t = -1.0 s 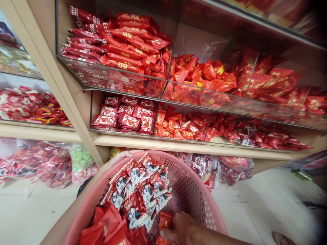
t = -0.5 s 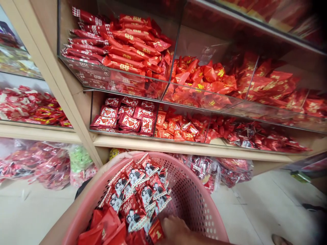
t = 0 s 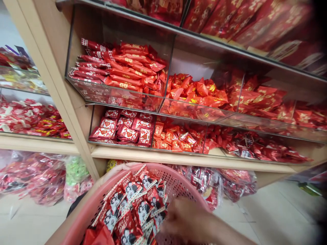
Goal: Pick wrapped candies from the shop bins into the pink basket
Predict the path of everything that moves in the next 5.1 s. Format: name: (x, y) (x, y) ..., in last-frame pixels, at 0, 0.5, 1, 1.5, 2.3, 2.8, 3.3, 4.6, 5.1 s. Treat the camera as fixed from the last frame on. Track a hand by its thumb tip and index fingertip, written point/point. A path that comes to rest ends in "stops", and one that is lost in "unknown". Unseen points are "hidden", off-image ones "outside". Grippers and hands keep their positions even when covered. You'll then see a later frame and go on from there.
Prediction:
pink perforated plastic basket: (141, 218) (145, 215) (146, 221) (143, 231) (145, 226) (144, 216) hidden (145, 207) (145, 211)
small orange-red wrapped candy: hidden hidden (171, 130) (167, 171) outside hidden hidden hidden hidden
left hand: (129, 172)/(140, 166) (130, 172)/(140, 167) (123, 183)/(132, 171) (127, 175)/(134, 168) (124, 186)/(132, 169) (133, 166)/(141, 166) unknown

